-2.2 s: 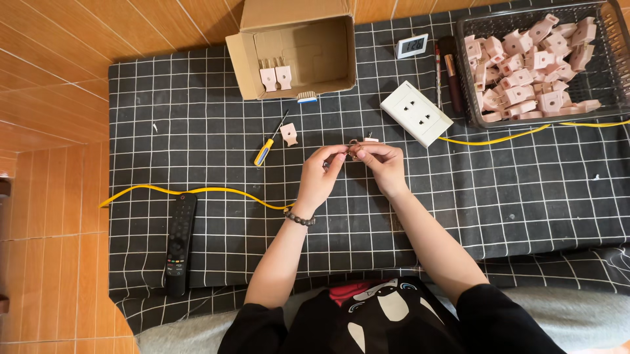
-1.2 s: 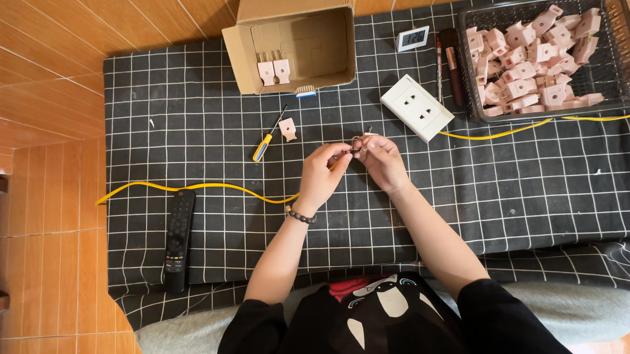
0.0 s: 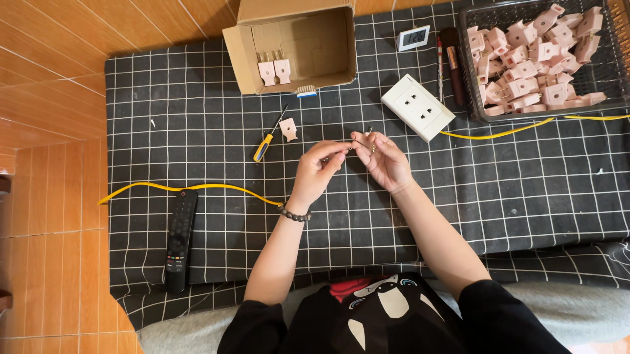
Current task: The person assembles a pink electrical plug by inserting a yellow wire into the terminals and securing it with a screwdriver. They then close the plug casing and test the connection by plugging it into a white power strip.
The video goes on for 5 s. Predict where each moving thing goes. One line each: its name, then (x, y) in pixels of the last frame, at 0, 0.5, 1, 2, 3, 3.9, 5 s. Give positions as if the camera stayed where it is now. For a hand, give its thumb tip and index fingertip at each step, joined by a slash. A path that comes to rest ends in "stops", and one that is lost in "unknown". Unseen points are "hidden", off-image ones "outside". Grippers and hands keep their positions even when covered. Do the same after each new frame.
brass plug pin: (365, 147) (356, 150) (355, 154) (345, 156) (357, 153) (353, 152) (351, 151)
left hand: (344, 153)/(350, 141) (340, 150)/(338, 137) (346, 153)/(348, 142) (341, 150)/(339, 147) (341, 154)/(342, 152) stops
right hand: (375, 137)/(368, 136) (357, 152)/(355, 153) (358, 154)/(355, 155) (346, 163)/(344, 164) (358, 150)/(353, 153) (355, 142)/(350, 139) (355, 145)/(354, 141)

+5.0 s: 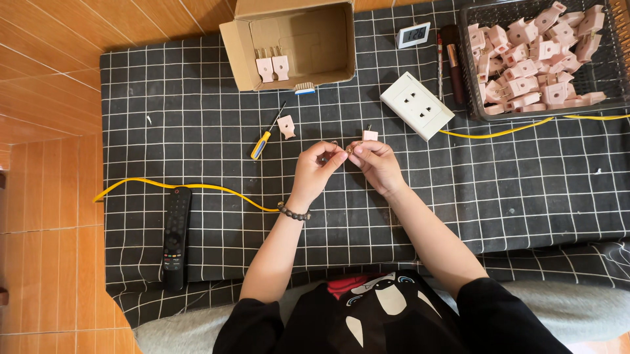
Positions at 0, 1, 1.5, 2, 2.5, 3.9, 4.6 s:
yellow and blue screwdriver: (267, 136) (267, 136) (267, 136) (267, 136) (267, 136) (305, 153) (308, 152)
left hand: (347, 151)/(345, 152) (344, 147)/(342, 149) (345, 148)/(343, 150) (345, 150)/(342, 152) (346, 148)/(344, 150) (302, 152)/(301, 149) (305, 151)/(307, 148)

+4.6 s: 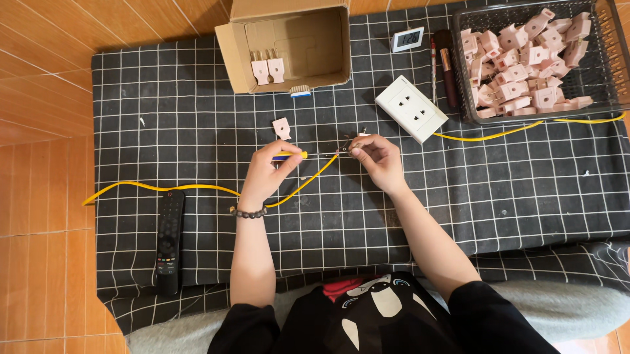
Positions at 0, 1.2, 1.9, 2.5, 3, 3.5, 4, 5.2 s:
yellow and blue screwdriver: (304, 154) (310, 159) (247, 138) stops
brass plug pin: (353, 149) (355, 149) (358, 138) (353, 151) (350, 158) (350, 159) (353, 156) (350, 163)
left hand: (301, 153)/(302, 150) (304, 158)/(313, 153) (287, 136)/(289, 136) (332, 156)/(337, 148) (331, 157)/(338, 155) (336, 156)/(339, 150) (334, 150)/(339, 151) (330, 155)/(330, 153)
right hand: (351, 148)/(353, 145) (352, 147)/(353, 146) (363, 136)/(362, 135) (358, 145)/(356, 144) (353, 151)/(351, 150) (339, 165)/(344, 156) (333, 164)/(334, 158) (330, 170)/(332, 163)

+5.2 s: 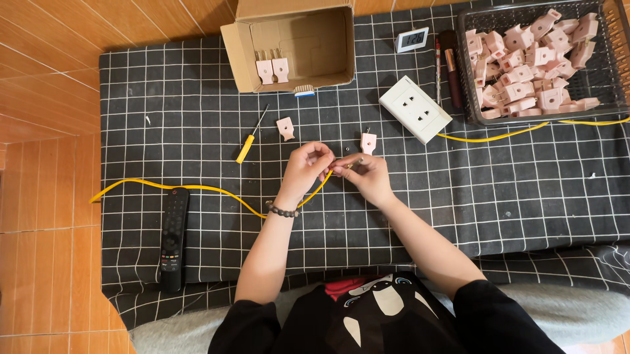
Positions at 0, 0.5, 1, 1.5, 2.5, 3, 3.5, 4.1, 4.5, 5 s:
pink plug casing half: (368, 143) (368, 143) (368, 143) (368, 143) (368, 143) (367, 143) (382, 141) stops
brass plug pin: (353, 163) (354, 166) (362, 162) (361, 166) (356, 161) (353, 159) (356, 157) (357, 161) (361, 174) (356, 173)
brass plug pin: (368, 131) (368, 131) (368, 131) (368, 131) (368, 131) (368, 131) (368, 131) (363, 134) (355, 146) (348, 161)
left hand: (333, 156)/(333, 153) (332, 155)/(329, 153) (336, 157)/(337, 146) (339, 166)/(338, 157) (343, 161)/(343, 151) (338, 151)/(339, 146) (338, 151)/(340, 147) (340, 156)/(342, 152) (345, 160)/(347, 158) (340, 160)/(345, 157)
right hand: (332, 170)/(335, 163) (331, 168)/(338, 164) (334, 165)/(347, 163) (332, 168)/(349, 165) (343, 152)/(341, 153) (354, 146)/(370, 121) (377, 145)/(376, 126) (364, 136)/(366, 133) (356, 149)/(355, 135) (346, 164)/(343, 157)

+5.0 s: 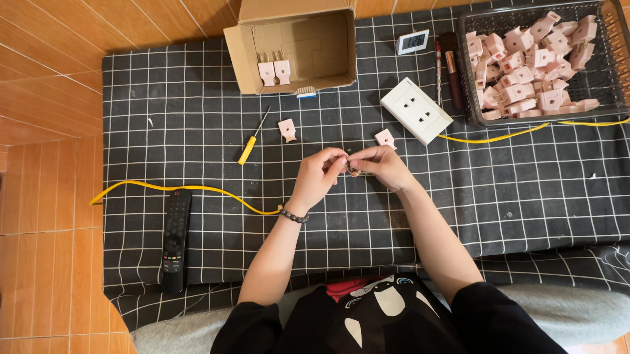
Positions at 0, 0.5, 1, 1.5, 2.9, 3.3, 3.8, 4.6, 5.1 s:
brass plug pin: (350, 161) (351, 156) (351, 156) (357, 147) (353, 156) (351, 162) (352, 163) (355, 153) (351, 153)
right hand: (348, 165)/(344, 157) (352, 153)/(350, 149) (351, 153)/(350, 149) (360, 144)/(360, 143) (353, 160)/(351, 152) (351, 165)/(350, 156) (351, 166)/(351, 158) (352, 149)/(354, 145) (349, 150)/(352, 145)

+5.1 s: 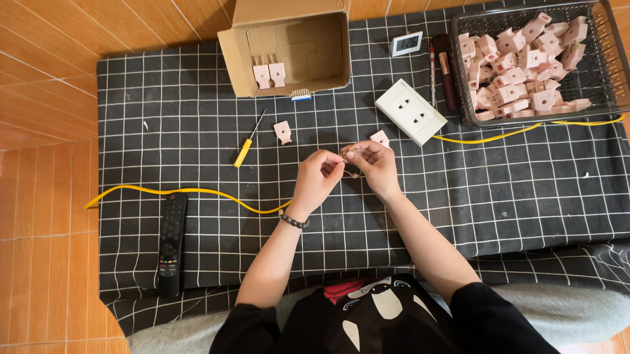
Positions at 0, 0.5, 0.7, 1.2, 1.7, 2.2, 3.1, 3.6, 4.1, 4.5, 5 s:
yellow and blue screwdriver: (248, 142) (248, 142) (248, 142) (248, 142) (249, 143) (293, 150) (304, 161) (305, 160) (307, 162) (311, 161) (314, 160)
brass plug pin: (346, 154) (344, 154) (346, 154) (345, 163) (353, 153) (355, 150) (353, 152) (351, 154) (353, 154) (355, 153) (359, 150)
left hand: (343, 163)/(343, 159) (343, 160)/(342, 157) (343, 162)/(344, 161) (343, 169)/(340, 174) (256, 143)/(250, 125) (285, 147)/(284, 144) (303, 166)/(302, 159) (303, 159)/(303, 157) (304, 158)/(305, 147) (306, 161)/(314, 155) (311, 161)/(320, 154)

